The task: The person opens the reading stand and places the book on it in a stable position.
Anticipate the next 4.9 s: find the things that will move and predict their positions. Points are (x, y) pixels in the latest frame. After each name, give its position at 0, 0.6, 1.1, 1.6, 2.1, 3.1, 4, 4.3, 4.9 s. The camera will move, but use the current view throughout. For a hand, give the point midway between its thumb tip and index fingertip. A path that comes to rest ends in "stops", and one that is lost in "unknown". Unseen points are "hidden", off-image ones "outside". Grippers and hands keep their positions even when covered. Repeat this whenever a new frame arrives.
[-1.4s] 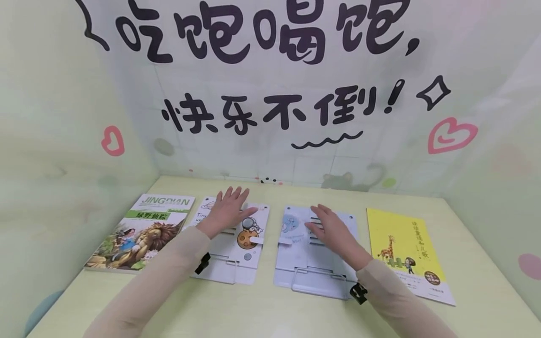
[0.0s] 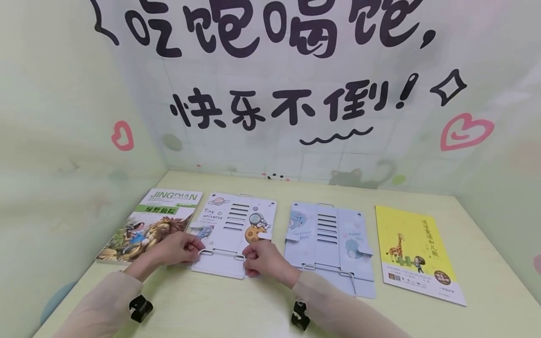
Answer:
left hand: (195, 255) (193, 256) (189, 255) (189, 258) (187, 261) (188, 213) (195, 215) stops
right hand: (236, 262) (236, 262) (235, 261) (234, 261) (233, 264) (266, 221) stops

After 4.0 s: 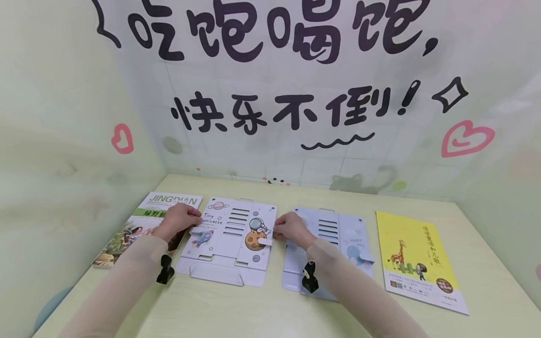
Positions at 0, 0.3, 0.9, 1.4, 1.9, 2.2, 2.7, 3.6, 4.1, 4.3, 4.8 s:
left hand: (194, 219) (194, 219) (193, 215) (191, 212) (188, 210) (187, 210) (185, 211) (196, 173) (234, 183) (237, 188) (235, 190)

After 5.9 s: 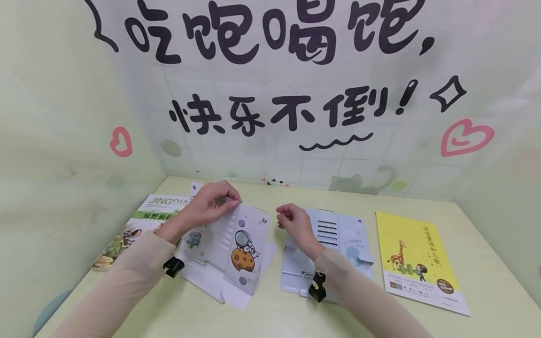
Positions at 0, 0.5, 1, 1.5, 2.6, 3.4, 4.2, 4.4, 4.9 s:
white astronaut reading stand: (223, 242) (223, 256) (221, 260) stops
left hand: (232, 203) (228, 218) (221, 221) (222, 221) (217, 218) (213, 210) (211, 209) (214, 209) (218, 209)
right hand: (270, 214) (269, 216) (268, 224) (269, 228) (270, 226) (282, 241) (260, 264) (255, 269) (249, 271)

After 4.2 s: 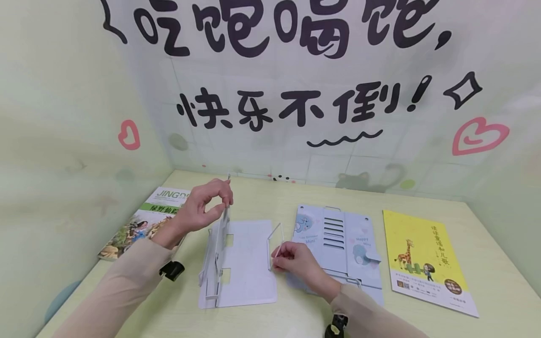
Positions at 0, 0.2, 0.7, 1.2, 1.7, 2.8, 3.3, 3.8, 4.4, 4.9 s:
white astronaut reading stand: (225, 255) (225, 255) (226, 255) (230, 253) (235, 252) (238, 252) (239, 252) (241, 247) (239, 240) (244, 217)
left hand: (219, 204) (222, 204) (226, 205) (237, 207) (249, 210) (257, 213) (258, 210) (245, 184) (233, 196) (212, 188)
right hand: (266, 260) (262, 265) (256, 267) (255, 267) (255, 267) (257, 269) (260, 272) (232, 288) (235, 277) (263, 233)

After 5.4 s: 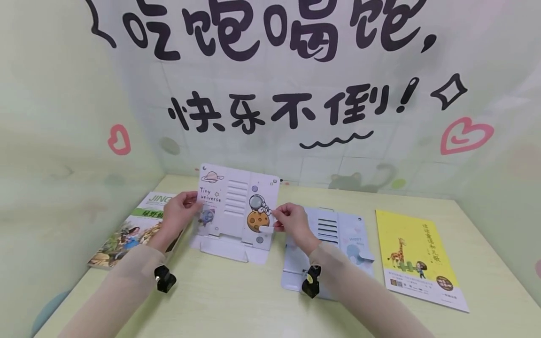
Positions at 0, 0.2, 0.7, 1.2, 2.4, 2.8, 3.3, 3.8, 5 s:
white astronaut reading stand: (237, 211) (236, 211) (231, 211) (225, 212) stops
green and white book with lion cover: (145, 228) (145, 228) (145, 228) (145, 228) (152, 236) (150, 237) (138, 237) (149, 216) (232, 173)
left hand: (192, 198) (190, 202) (182, 203) (125, 219) (118, 234) (112, 234) (92, 235) (101, 210) (190, 172)
right hand: (266, 213) (266, 209) (267, 204) (199, 250) (163, 265) (160, 265) (159, 261) (178, 234) (260, 190)

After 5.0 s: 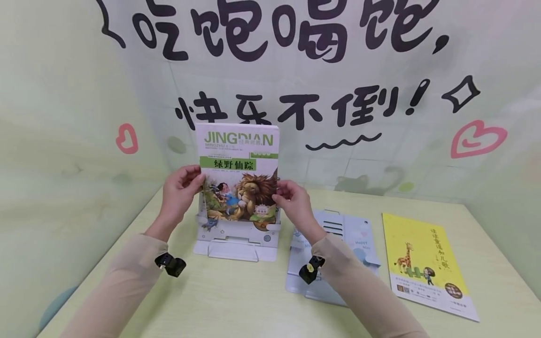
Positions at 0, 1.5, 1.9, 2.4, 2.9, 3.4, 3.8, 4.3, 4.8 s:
green and white book with lion cover: (239, 174) (238, 202) stops
left hand: (197, 173) (197, 198) (197, 200) (198, 192) (249, 205) (288, 244) (297, 265) (300, 276) (302, 281)
right hand: (266, 192) (263, 215) (268, 211) (301, 213) (342, 228) (363, 259) (362, 277) (356, 288) (353, 291)

